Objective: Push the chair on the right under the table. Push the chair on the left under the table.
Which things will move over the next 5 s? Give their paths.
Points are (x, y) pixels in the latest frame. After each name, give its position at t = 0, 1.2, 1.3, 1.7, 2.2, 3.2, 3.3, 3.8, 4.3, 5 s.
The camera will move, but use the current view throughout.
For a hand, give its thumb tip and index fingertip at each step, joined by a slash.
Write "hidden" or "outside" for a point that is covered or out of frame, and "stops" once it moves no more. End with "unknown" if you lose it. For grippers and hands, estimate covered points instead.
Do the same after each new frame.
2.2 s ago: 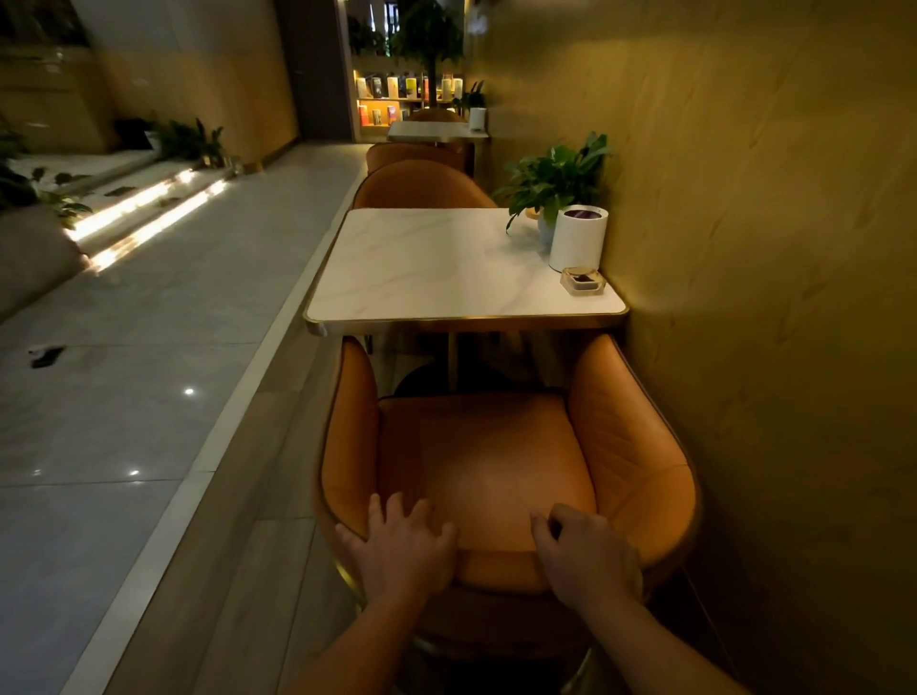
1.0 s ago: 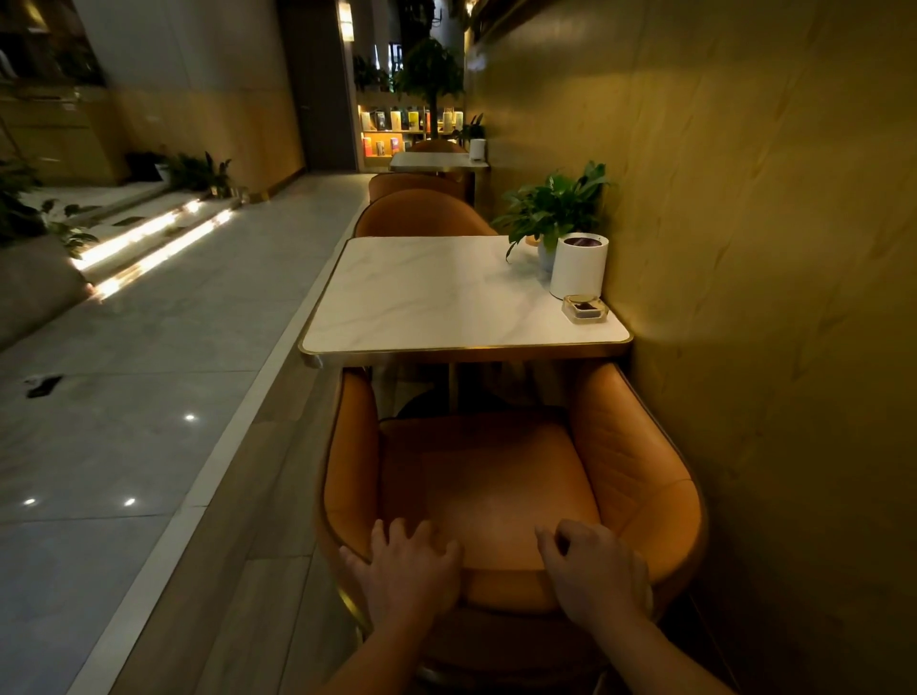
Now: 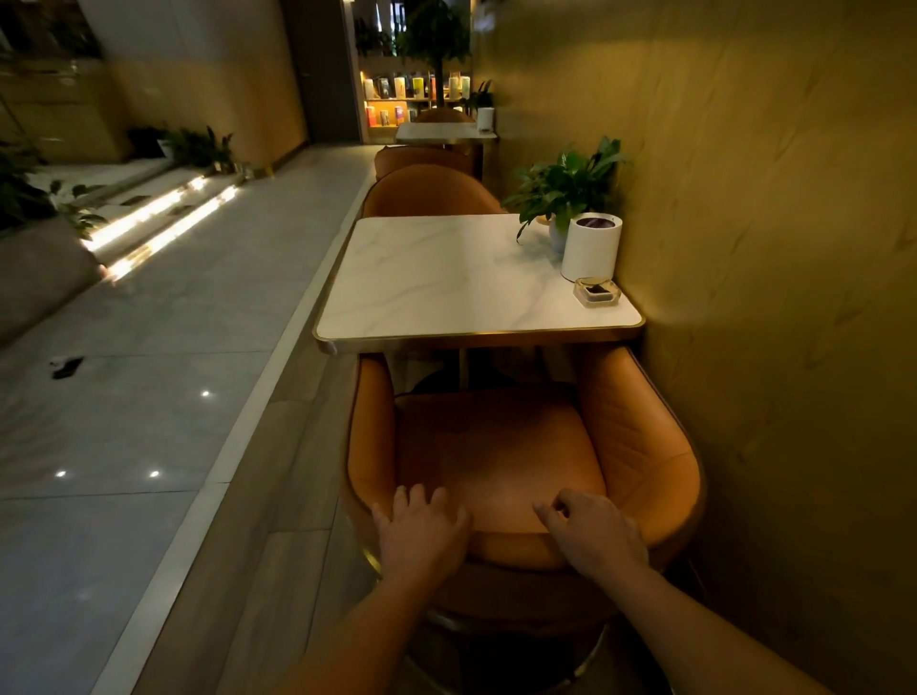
orange leather armchair: (510, 480) (512, 469) (509, 470) (511, 455) (519, 437) (426, 146) stops
left hand: (462, 500)/(445, 488) (450, 512)/(399, 511) (444, 506)/(389, 525) (468, 518)/(383, 518) (467, 499)/(395, 497) (376, 401)/(350, 352) (336, 383)/(316, 335) (238, 301)/(230, 263) (261, 233)/(260, 208) (262, 173)/(269, 157)
right hand: (536, 495)/(553, 504) (609, 518)/(629, 532) (601, 524)/(626, 542) (605, 537)/(652, 556) (598, 508)/(644, 531) (443, 395)/(462, 360) (409, 378)/(434, 345) (302, 290)/(335, 273) (301, 227)/(327, 222) (294, 185)/(316, 186)

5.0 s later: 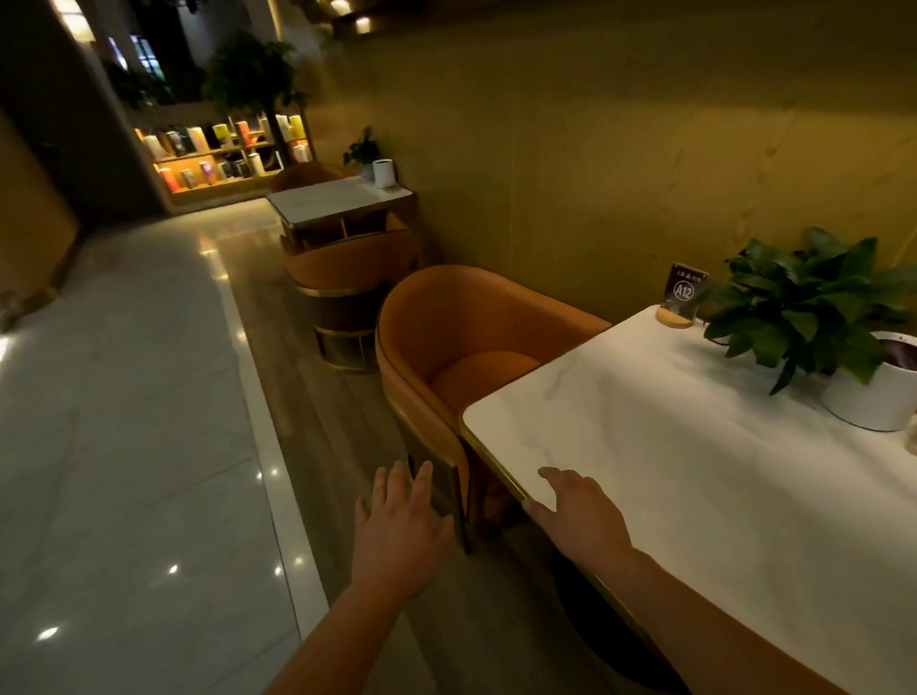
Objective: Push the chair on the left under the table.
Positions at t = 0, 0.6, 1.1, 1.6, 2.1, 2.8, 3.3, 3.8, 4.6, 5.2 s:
orange leather armchair: (473, 365) (473, 365) (473, 365) (473, 365) (473, 365) (465, 356) (466, 349) (477, 338) (484, 338) (486, 329)
left hand: (451, 507)/(425, 453) (382, 339)/(378, 311) (363, 289)/(375, 269) (398, 278)/(416, 267) (410, 279)/(428, 280) (412, 272)/(430, 289) (407, 272)/(431, 290) (427, 264)/(451, 281) (458, 275)/(463, 282) (462, 272)/(465, 277)
right hand: (523, 496)/(539, 465) (426, 345)/(444, 335) (389, 304)/(410, 301) (402, 298)/(421, 306) (403, 290)/(414, 302) (398, 291)/(400, 313) (403, 298)/(401, 306) (424, 293)/(421, 298) (428, 301)/(427, 316) (426, 304)/(432, 311)

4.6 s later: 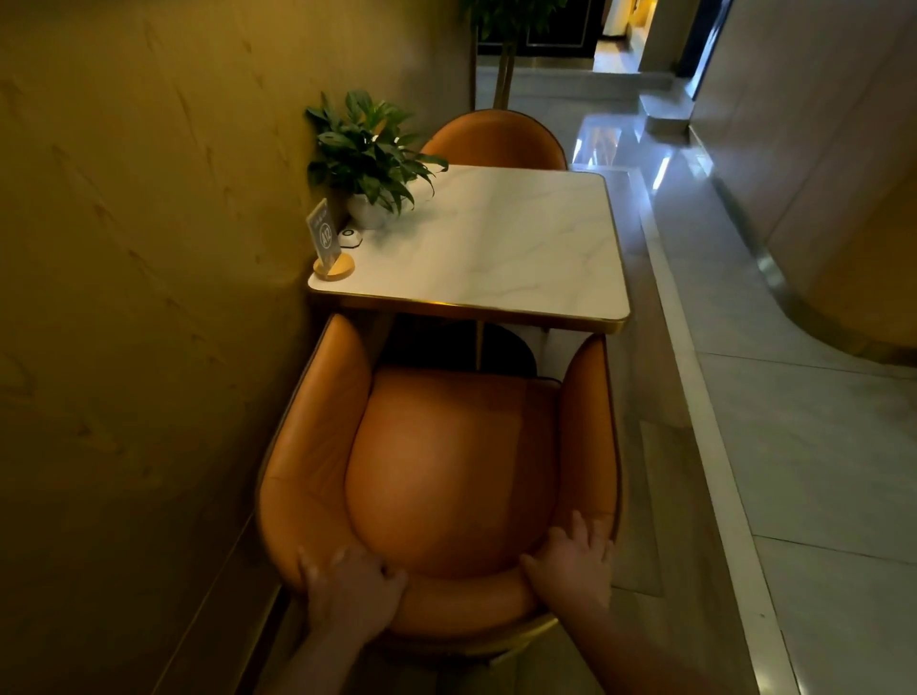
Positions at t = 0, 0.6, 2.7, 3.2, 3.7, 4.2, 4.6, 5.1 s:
orange leather armchair: (447, 487) (440, 481) (416, 443) (404, 447) (392, 450) (396, 441) (404, 448) (404, 448)
left hand: (400, 563)/(384, 575) (390, 550)/(374, 568) (283, 473)/(283, 469) (288, 481)/(310, 454) (310, 501)/(321, 491) (309, 502)/(316, 472) (321, 488)/(319, 454) (316, 479)/(309, 436)
right hand: (523, 551)/(543, 531) (530, 553)/(525, 532) (520, 489)/(549, 466) (481, 483)/(499, 467) (366, 505)/(389, 543) (377, 496)/(406, 515) (393, 499)/(413, 499) (378, 474)/(402, 467)

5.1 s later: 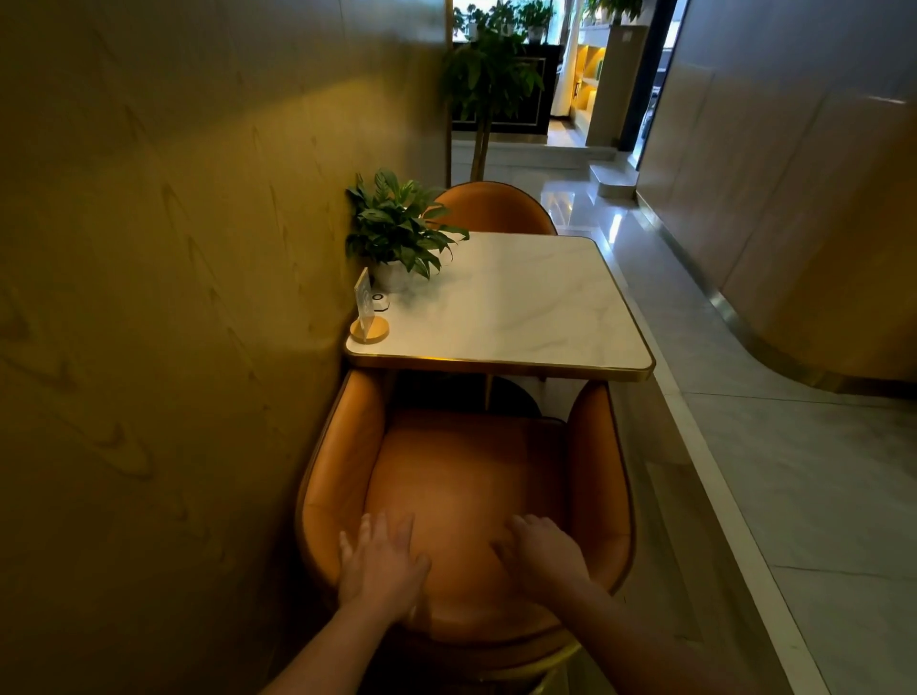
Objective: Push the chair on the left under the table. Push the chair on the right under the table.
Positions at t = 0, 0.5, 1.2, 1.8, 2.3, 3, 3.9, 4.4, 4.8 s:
left hand: (429, 545)/(408, 501) (411, 523)/(379, 488) outside unknown
right hand: (492, 533)/(504, 524) (450, 499)/(451, 474) outside/(390, 669) unknown

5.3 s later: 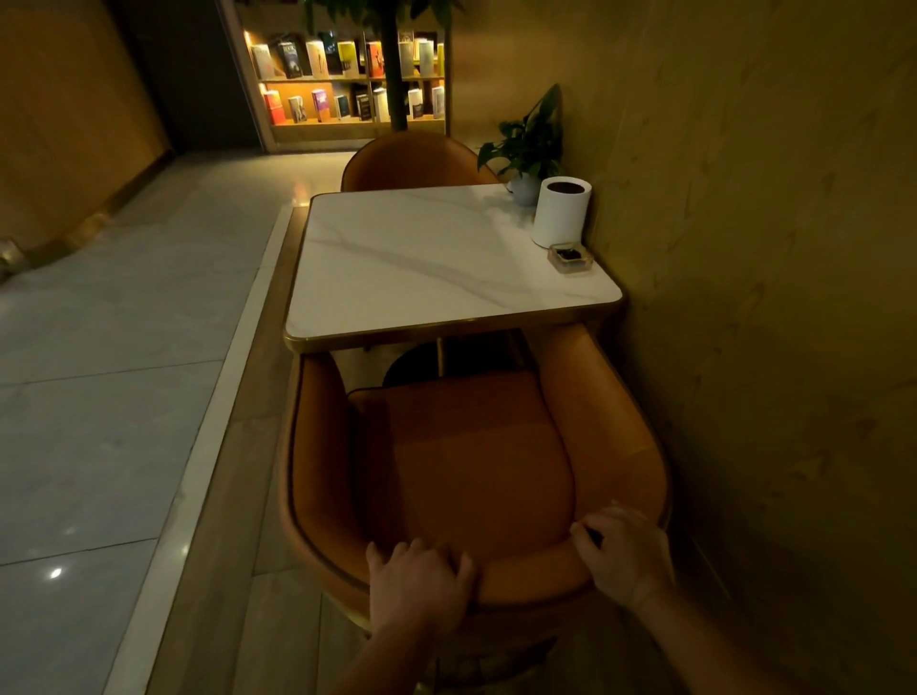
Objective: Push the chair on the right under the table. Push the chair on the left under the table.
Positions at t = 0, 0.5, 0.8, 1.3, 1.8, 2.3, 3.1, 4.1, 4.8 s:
orange leather armchair: (467, 480) (476, 460) (489, 454) (512, 446) (532, 445) (544, 447) (535, 453) (395, 75) (395, 75)
left hand: (465, 545)/(450, 569) (477, 534)/(458, 550) (490, 523)/(471, 545) (517, 518)/(490, 556) (533, 515)/(505, 551) (533, 507)/(509, 534) (530, 511)/(505, 530) (418, 413)/(418, 407) (290, 273)/(294, 251)
right hand: (573, 520)/(574, 537) (577, 509)/(584, 535) (581, 497)/(588, 525) (604, 519)/(616, 545) (618, 505)/(642, 532) (622, 485)/(645, 515) (605, 477)/(608, 502) (503, 405)/(514, 409) (363, 245)/(380, 247)

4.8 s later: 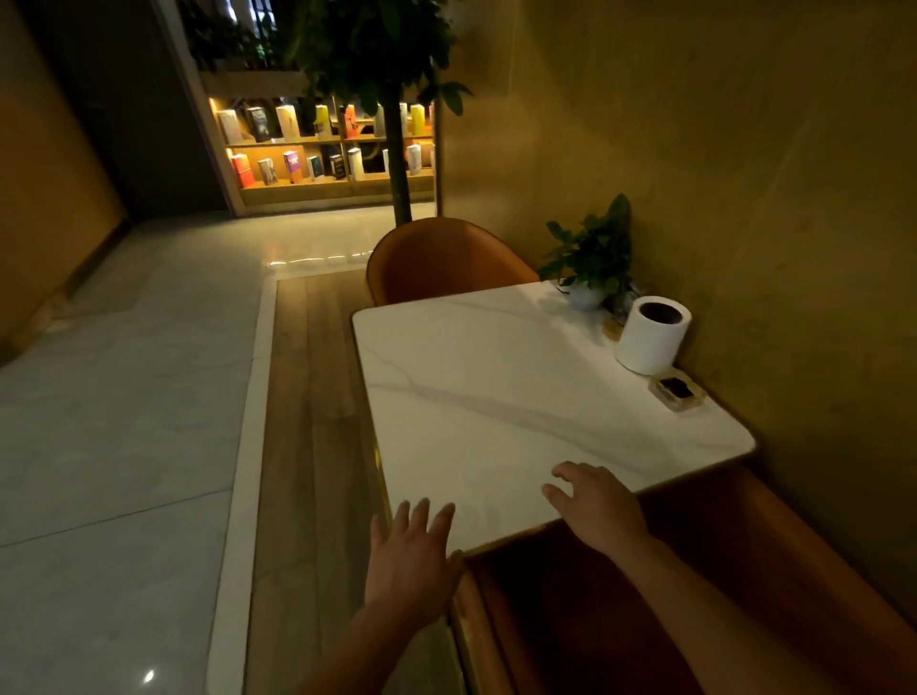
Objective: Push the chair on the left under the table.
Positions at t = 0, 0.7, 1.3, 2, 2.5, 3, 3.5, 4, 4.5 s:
left hand: (463, 540)/(448, 490) (276, 325)/(286, 305) (283, 246)/(292, 234) (353, 211)/(369, 214) (407, 214)/(422, 216) (435, 226)/(448, 232) (434, 228)/(442, 235) unknown
right hand: (545, 481)/(552, 468) (329, 319)/(344, 317) (318, 237)/(328, 239) (364, 216)/(372, 224) (402, 219)/(409, 225) (398, 233)/(398, 241) (405, 235)/(403, 245) unknown

